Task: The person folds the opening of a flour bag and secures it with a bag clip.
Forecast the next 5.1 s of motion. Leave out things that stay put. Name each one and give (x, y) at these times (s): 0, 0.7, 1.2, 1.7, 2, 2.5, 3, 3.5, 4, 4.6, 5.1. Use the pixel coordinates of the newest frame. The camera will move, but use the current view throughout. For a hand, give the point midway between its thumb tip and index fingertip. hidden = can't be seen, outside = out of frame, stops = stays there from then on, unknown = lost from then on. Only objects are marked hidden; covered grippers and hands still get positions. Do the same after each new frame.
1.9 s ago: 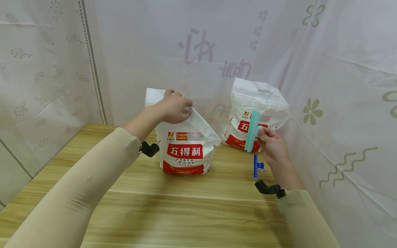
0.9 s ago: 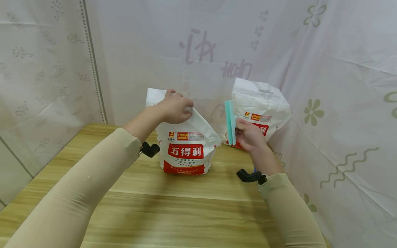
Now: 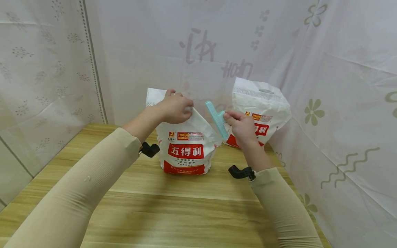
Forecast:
mint green bag clip: (217, 121) (212, 121) (208, 123) (206, 123) (205, 125) (204, 125) (203, 126) (203, 126) (205, 126) stops
right hand: (231, 113) (225, 115) (221, 117) (219, 118) (218, 118) (216, 120) (215, 120) (216, 121) (218, 121) (226, 138) (226, 140)

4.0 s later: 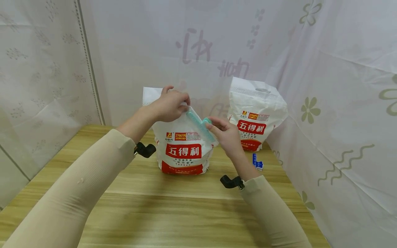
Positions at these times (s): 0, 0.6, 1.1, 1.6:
right hand: (215, 121) (223, 138) stops

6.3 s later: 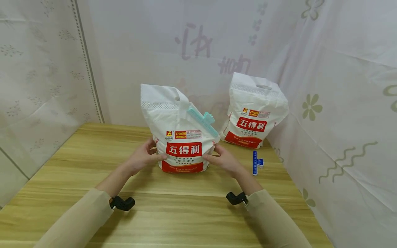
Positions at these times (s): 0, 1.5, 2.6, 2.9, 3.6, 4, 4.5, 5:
white and red flour bag: (181, 133) (179, 131) (160, 122) (155, 119) (145, 113) (143, 112) (137, 109) (135, 106)
left hand: (171, 147) (171, 148) (153, 137) (149, 135) (139, 131) (135, 129) (128, 126) (125, 124)
right hand: (210, 149) (206, 151) (187, 142) (182, 139) (175, 135) (173, 135) (170, 133) (167, 133)

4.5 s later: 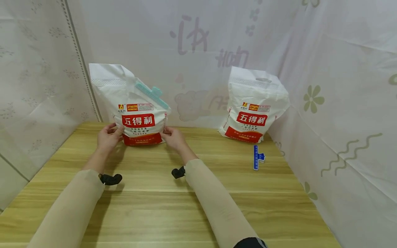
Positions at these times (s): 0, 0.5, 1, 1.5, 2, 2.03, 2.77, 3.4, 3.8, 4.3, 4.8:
white and red flour bag: (255, 105) (255, 105) (255, 105) (255, 105) (255, 105) (255, 105) (255, 105) (255, 105) (255, 106) (255, 106) (247, 109)
left hand: (126, 124) (123, 123) (122, 124) (142, 131) (174, 135) (176, 135) (219, 127) (235, 117) (240, 114) (240, 118) (230, 117)
right hand: (168, 131) (166, 131) (167, 133) (180, 135) (203, 138) (206, 137) (266, 124) (283, 122) (279, 121) (273, 121) (268, 125)

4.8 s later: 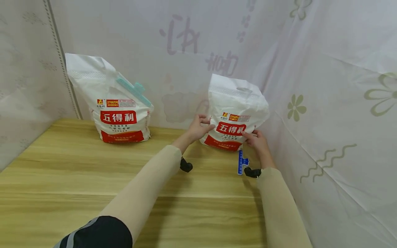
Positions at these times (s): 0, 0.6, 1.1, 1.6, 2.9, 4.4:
white and red flour bag: (234, 114) (222, 117) (215, 120) (203, 122) (182, 130) (176, 133)
left hand: (217, 120) (211, 126) (204, 128) (191, 131) (167, 140) (159, 139)
right hand: (253, 130) (240, 135) (233, 138) (222, 141) (205, 149) (203, 150)

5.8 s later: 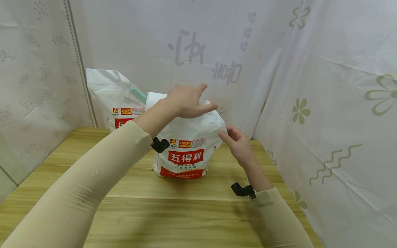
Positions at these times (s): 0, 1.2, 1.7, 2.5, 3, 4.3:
left hand: (219, 94) (211, 106) (211, 111) (211, 115) (210, 111) (212, 116)

